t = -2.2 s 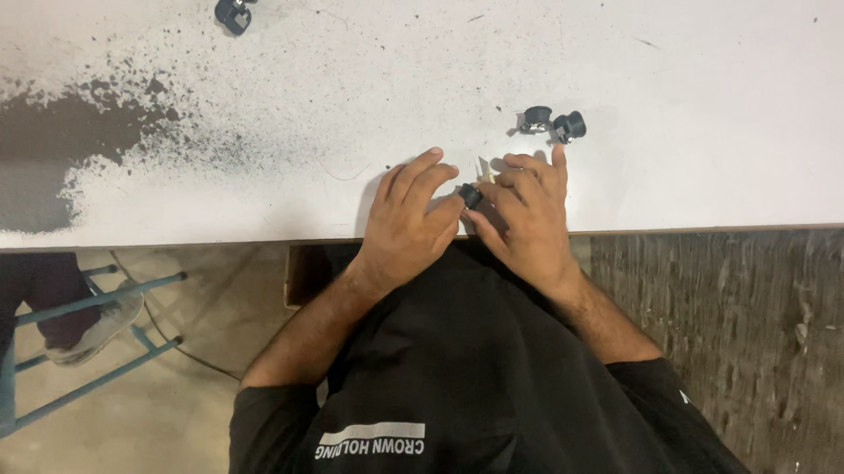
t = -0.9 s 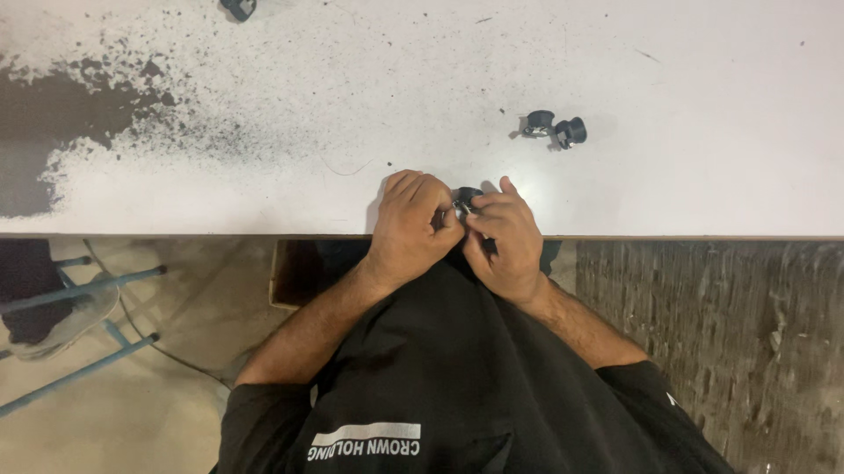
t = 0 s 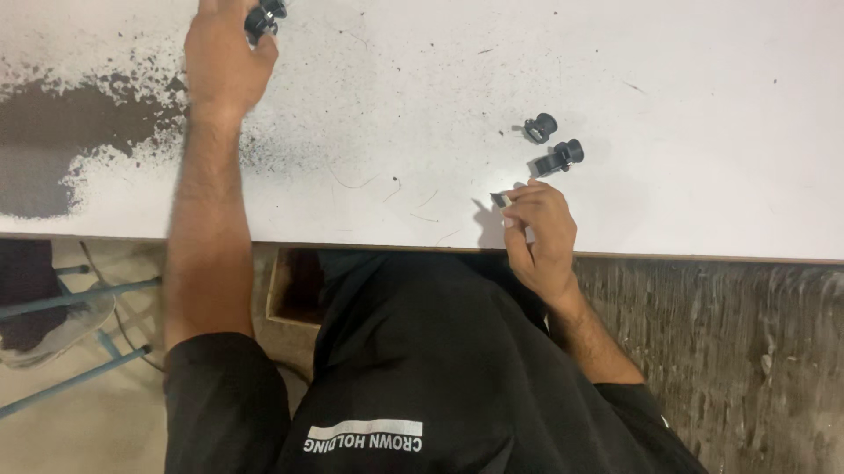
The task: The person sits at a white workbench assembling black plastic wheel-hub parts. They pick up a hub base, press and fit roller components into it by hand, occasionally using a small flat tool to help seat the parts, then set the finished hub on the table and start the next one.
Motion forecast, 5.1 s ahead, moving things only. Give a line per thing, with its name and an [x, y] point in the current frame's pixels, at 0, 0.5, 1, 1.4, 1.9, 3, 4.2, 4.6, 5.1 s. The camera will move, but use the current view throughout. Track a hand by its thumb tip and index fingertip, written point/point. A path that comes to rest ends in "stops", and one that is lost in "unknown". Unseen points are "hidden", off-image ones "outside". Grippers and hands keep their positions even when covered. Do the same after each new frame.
small blade tool with taped handle: [501, 200] [478, 186] [482, 188] [486, 191] [476, 234] [470, 234] [466, 221] [474, 173] [472, 186]
small black spool component: [259, 22] [448, 212] [460, 203] [461, 206] [459, 203] stops
left hand: [272, 39]/outside [441, 226]/[458, 196] [427, 222]/[417, 222] [448, 228]/[443, 217] [453, 224]/[448, 208] [446, 216]/[444, 213] [434, 217]/[427, 210] [446, 207]/[443, 190] [436, 218]/[434, 217]
right hand: [514, 218]/[509, 213] [458, 238]/[471, 201] [460, 224]/[475, 202] [462, 223]/[477, 203] [471, 241]/[482, 229] [465, 233]/[471, 226] [475, 234]/[472, 232] [460, 225]/[472, 187] [454, 224]/[467, 196]

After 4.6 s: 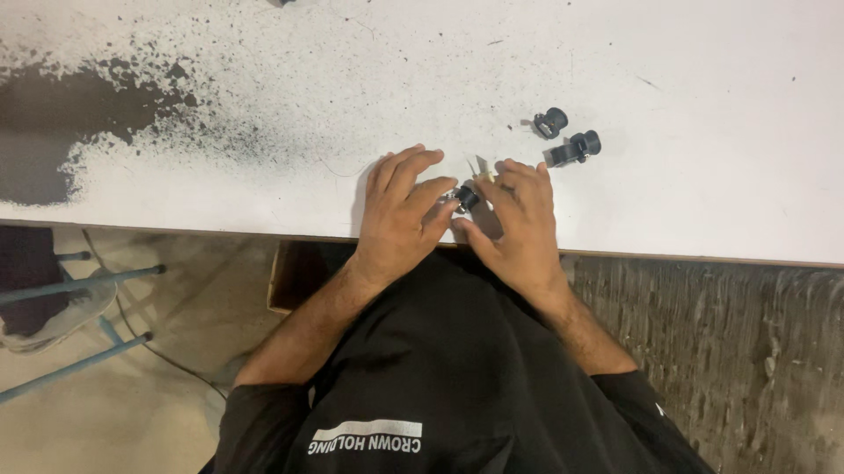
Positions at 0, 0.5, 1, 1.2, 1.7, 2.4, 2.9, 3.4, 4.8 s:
small blade tool with taped handle: [483, 171] [480, 184] [473, 188] [477, 180] [471, 234] [479, 227] [453, 211] [460, 188] [463, 190]
small black spool component: [466, 198] [466, 200] [461, 206] [457, 206] [452, 208] [463, 201] [480, 164] stops
small black spool component: hidden hidden hidden hidden hidden hidden outside outside [402, 194]
left hand: [453, 205]/[450, 188] [442, 216]/[440, 216] [435, 217]/[430, 211] [437, 217]/[433, 213] [442, 222]/[438, 220] [442, 222]/[437, 220] [359, 158]/[354, 150] outside [402, 210]/[401, 184]
right hand: [467, 224]/[480, 185] [460, 222]/[474, 194] [459, 227]/[470, 199] [463, 226]/[473, 195] [465, 231]/[467, 221] [476, 225]/[478, 216] [465, 231]/[452, 214] [461, 223]/[447, 204] [465, 225]/[459, 203]

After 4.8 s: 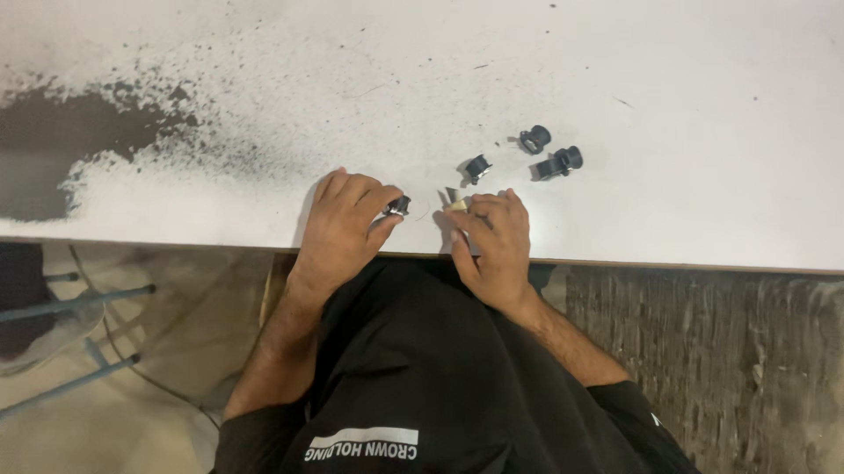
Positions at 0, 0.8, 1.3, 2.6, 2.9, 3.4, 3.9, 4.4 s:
small blade tool with taped handle: [455, 201] [460, 202] [461, 203] [454, 238] stops
small black spool component: [397, 205] [444, 221] [443, 222] [441, 219] stops
left hand: [397, 222]/[396, 196] [436, 244]/[438, 229] [401, 266]/[397, 260] [434, 241]/[432, 238] [435, 229]/[430, 229] [427, 234]/[423, 228] [434, 231]/[428, 223] [427, 232]/[425, 230]
right hand: [457, 236]/[451, 214] [445, 239]/[455, 213] [441, 237]/[456, 215] [454, 244]/[463, 247] [454, 245]/[462, 247] [455, 241]/[459, 234] [453, 238]/[458, 228] [449, 237]/[453, 225]

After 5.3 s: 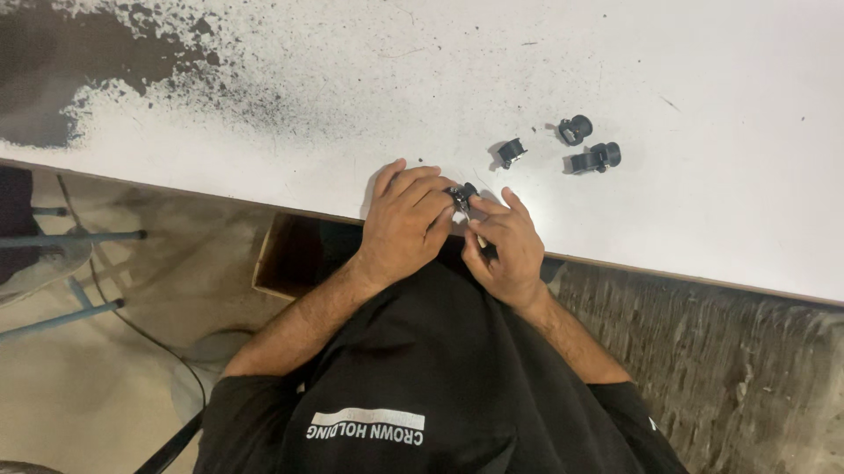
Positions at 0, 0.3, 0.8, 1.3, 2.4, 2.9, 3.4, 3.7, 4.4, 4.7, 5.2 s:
small blade tool with taped handle: [475, 230] [476, 229] [476, 225] [499, 175] [482, 185] [493, 191] [482, 239] [481, 234] [500, 168] [587, 144] [763, 132]
small black spool component: [463, 198] [462, 196] [459, 196] [462, 196] [464, 208] [463, 205] [470, 207] [471, 204] [507, 139] hidden hidden
left hand: [448, 211]/[450, 204] [442, 213]/[448, 207] [439, 213]/[445, 207] [446, 218]/[439, 180] [453, 207]/[447, 200] [444, 214]/[440, 211] [451, 220]/[447, 219] [452, 216]/[448, 216] [403, 182]/[399, 167] stops
right hand: [469, 229]/[476, 226] [471, 224]/[476, 221] [470, 224]/[474, 215] [477, 217]/[492, 187] [460, 225]/[475, 202] [480, 218]/[484, 206] [473, 230]/[477, 223] [474, 233]/[473, 223] [505, 164]/[513, 157] [588, 153]/[602, 150] [762, 151]/[780, 142]

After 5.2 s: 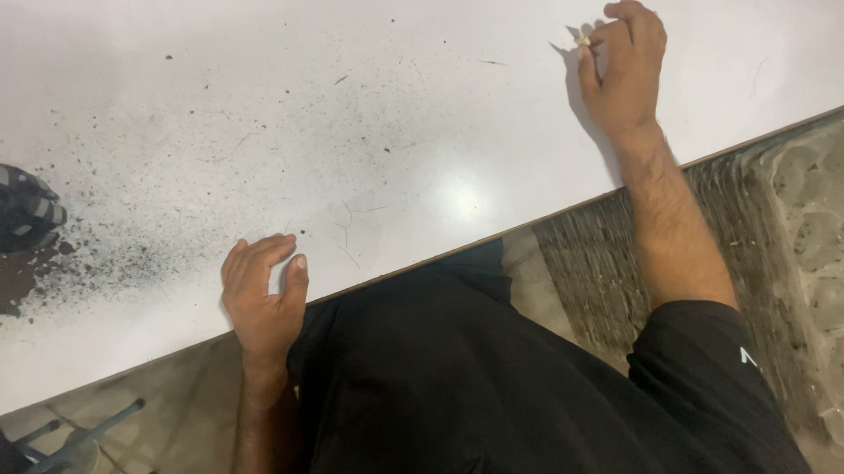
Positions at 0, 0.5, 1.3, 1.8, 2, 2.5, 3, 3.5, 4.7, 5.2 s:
small blade tool with taped handle: [580, 39] [546, 42] [201, 375] [348, 227] [387, 191] [390, 205] [402, 198] [404, 203] [384, 203] [374, 210]
black spoked hub with metal centre: [7, 200] [7, 200] [7, 200] outside [67, 186] [167, 209] [251, 238] [342, 236] [377, 256] [380, 256]
stack of black spoked hubs: [32, 215] [32, 215] [32, 215] [22, 212] [116, 199] [200, 224] [167, 244] stops
left hand: [299, 258]/[291, 247] [404, 275]/[393, 235] [54, 354]/[48, 343] outside [89, 211]/outside [212, 239]/[120, 166] [304, 273]/[183, 186] [350, 256]/[326, 214] [345, 267]/[337, 239] [356, 236]/[350, 228]
right hand: [590, 55]/[598, 41] [556, 53]/[557, 43] [205, 380]/[207, 363] [354, 238]/[353, 234] [393, 205]/[390, 198] [395, 218]/[395, 213] [408, 209]/[419, 192] [409, 215]/[417, 194] [385, 245]/[387, 219] [380, 249]/[377, 221]

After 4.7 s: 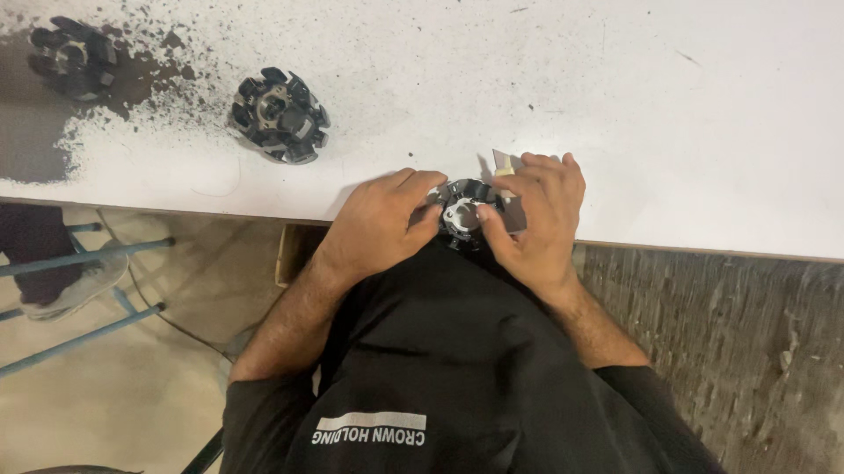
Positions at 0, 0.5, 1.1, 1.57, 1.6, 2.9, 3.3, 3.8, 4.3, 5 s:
small blade tool with taped handle: [504, 166] [489, 169] [489, 169] [489, 169] [489, 169] [488, 224] [490, 221] [491, 221] [501, 221] [488, 220]
left hand: [438, 213]/[443, 181] [462, 187]/[460, 177] [449, 206]/[453, 199] [450, 213]/[452, 206] [452, 214]/[453, 207] [453, 200]/[453, 191] [453, 200]/[453, 192] [441, 208]/[444, 202] stops
right hand: [483, 208]/[500, 184] [475, 210]/[488, 181] [475, 209]/[490, 182] [475, 209]/[490, 182] [475, 208]/[490, 182] [481, 225]/[494, 221] [480, 219]/[493, 218] [484, 221]/[494, 217] [491, 219]/[502, 213] [485, 221]/[493, 218]

